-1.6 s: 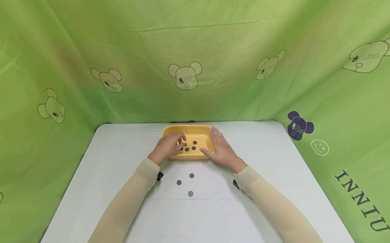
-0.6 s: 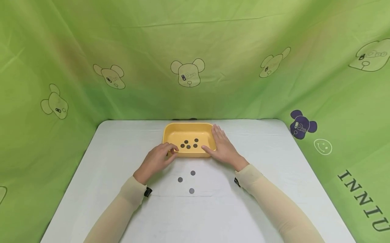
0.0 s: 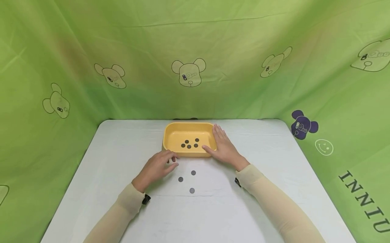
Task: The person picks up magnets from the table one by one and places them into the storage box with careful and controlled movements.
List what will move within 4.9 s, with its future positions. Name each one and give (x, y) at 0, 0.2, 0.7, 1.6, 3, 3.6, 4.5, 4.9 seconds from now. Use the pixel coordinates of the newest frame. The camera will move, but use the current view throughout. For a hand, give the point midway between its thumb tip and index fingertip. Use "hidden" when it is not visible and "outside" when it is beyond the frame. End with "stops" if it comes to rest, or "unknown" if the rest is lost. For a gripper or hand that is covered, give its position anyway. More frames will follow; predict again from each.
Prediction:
left hand: (188, 162) (189, 165) (190, 171) (191, 178) stops

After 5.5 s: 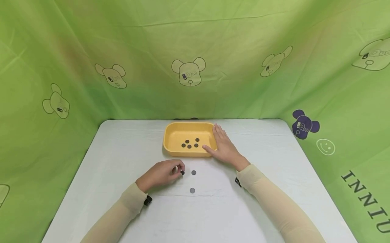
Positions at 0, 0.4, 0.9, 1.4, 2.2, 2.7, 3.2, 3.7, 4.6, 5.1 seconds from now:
round dark gray magnet: (182, 173) (182, 165) (182, 155) (181, 144) (181, 136) (182, 137) (182, 137) (183, 139) (182, 142) (182, 143)
left hand: (192, 173) (192, 166) (192, 155) (191, 145) (191, 137) (192, 138) (193, 138) (193, 138) (193, 141) (192, 142)

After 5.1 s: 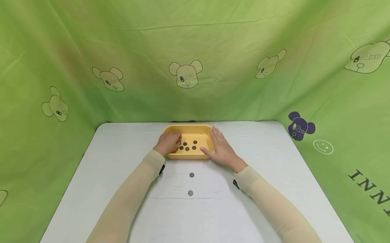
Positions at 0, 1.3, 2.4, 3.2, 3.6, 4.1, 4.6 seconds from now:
left hand: (190, 142) (197, 145) (201, 166) (202, 172) stops

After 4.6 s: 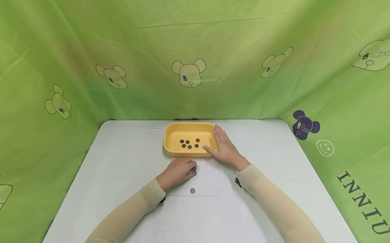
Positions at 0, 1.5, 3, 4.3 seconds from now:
round dark gray magnet: (194, 173) (195, 174) (191, 143) (192, 138)
left hand: (204, 173) (205, 173) (200, 143) (202, 137)

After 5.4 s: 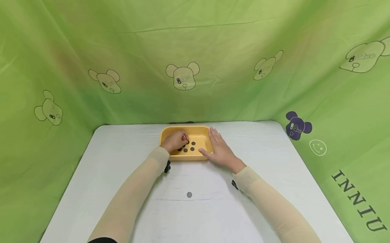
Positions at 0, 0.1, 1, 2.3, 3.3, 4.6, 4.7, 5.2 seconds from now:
left hand: (198, 141) (198, 141) (198, 141) (198, 148) (195, 163) (201, 189) stops

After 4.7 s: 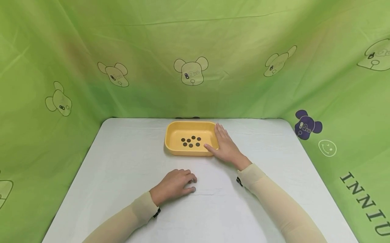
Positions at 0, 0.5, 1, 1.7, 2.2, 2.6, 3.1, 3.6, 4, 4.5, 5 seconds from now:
round dark gray magnet: (194, 190) (194, 190) (194, 190) (195, 190) (195, 192) (197, 194) (196, 184) (196, 165) (198, 151) (199, 142) (200, 140)
left hand: (206, 186) (204, 187) (203, 188) (204, 190) (206, 192) (207, 194) (207, 184) (206, 165) (208, 151) (209, 142) (210, 140)

